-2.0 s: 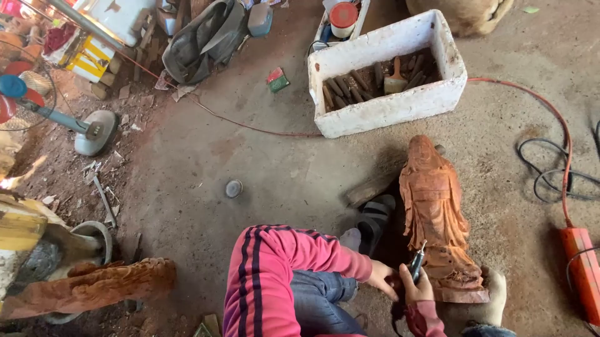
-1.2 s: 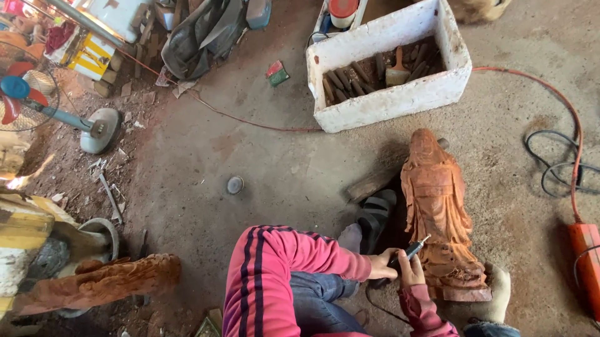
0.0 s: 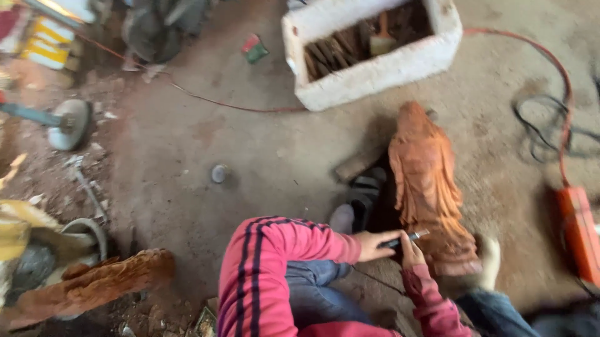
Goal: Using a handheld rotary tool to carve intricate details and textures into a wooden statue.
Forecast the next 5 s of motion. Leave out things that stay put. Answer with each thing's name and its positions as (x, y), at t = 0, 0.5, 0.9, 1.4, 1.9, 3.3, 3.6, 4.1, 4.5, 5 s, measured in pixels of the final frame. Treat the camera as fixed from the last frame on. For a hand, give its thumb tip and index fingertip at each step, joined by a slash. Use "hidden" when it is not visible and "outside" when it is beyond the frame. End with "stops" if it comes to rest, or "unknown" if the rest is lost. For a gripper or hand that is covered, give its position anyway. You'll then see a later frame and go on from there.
black handheld rotary tool: (399, 242) (404, 254) (404, 248) (401, 245) (405, 244) (403, 245) (399, 246) (401, 244) (403, 242) (415, 246)
left hand: (389, 253)/(399, 233) (396, 264)/(412, 242) (398, 259)/(409, 239) (396, 257)/(407, 236) (399, 257)/(410, 237) (397, 256)/(407, 235) (395, 257)/(405, 236) (396, 257)/(406, 236) (397, 255)/(407, 234) (406, 257)/(418, 243)
right hand: (405, 237)/(400, 234) (407, 246)/(401, 249) (408, 243)/(401, 248) (403, 240)/(397, 250) (407, 239)/(401, 245) (404, 239)/(397, 246) (399, 238)/(395, 251) (401, 237)/(397, 250) (404, 235)/(399, 243) (410, 240)/(411, 241)

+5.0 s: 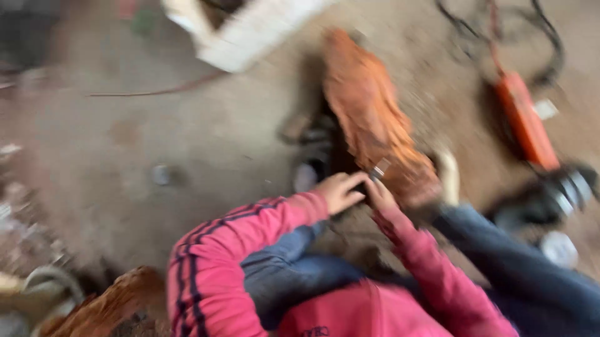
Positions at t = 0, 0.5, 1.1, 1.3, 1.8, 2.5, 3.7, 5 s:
black handheld rotary tool: (367, 182) (348, 195) (354, 188) (366, 174) (351, 185) (352, 186) (362, 193) (360, 190)
left hand: (360, 196)/(368, 179) (328, 325)/(326, 307) (335, 325)/(338, 307) (361, 282)/(371, 284) (346, 186)/(349, 177) (348, 189)/(353, 178) (355, 208)/(360, 187) (354, 204)/(359, 184)
right hand: (362, 176)/(362, 176) (358, 181)/(350, 185) (359, 179)/(353, 183) (361, 179)/(355, 184) (362, 172)/(354, 177) (359, 176)/(354, 173) (361, 188)/(357, 191) (359, 186)/(356, 192)

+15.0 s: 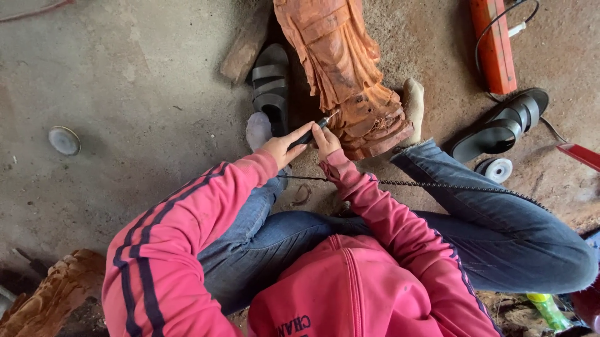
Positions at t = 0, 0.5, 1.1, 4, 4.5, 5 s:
black handheld rotary tool: (310, 133) (312, 140) (314, 141) (312, 152) (315, 146) (319, 138)
right hand: (313, 125)/(310, 132) (317, 131)/(315, 138) (318, 134)/(316, 141) (304, 160)/(303, 156) unknown

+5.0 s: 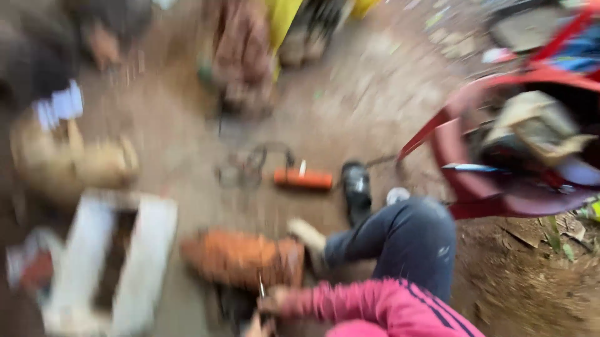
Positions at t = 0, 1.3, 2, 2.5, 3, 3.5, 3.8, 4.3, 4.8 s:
black handheld rotary tool: (262, 307) (269, 315) (270, 302) (270, 311) outside outside (271, 336) (269, 333) (267, 330)
left hand: (279, 317)/(266, 298) (267, 325)/(258, 306) (260, 308)/(255, 291) (260, 316)/(258, 299) outside/(262, 330) outside/(262, 329) outside/(263, 323) stops
right hand: (261, 307)/(264, 314) (269, 313)/(274, 318) (278, 295)/(279, 301) (277, 307)/(278, 316) (275, 335)/outside (269, 330)/outside (270, 323)/(275, 332) (267, 320)/(271, 327) (262, 317)/(265, 327)

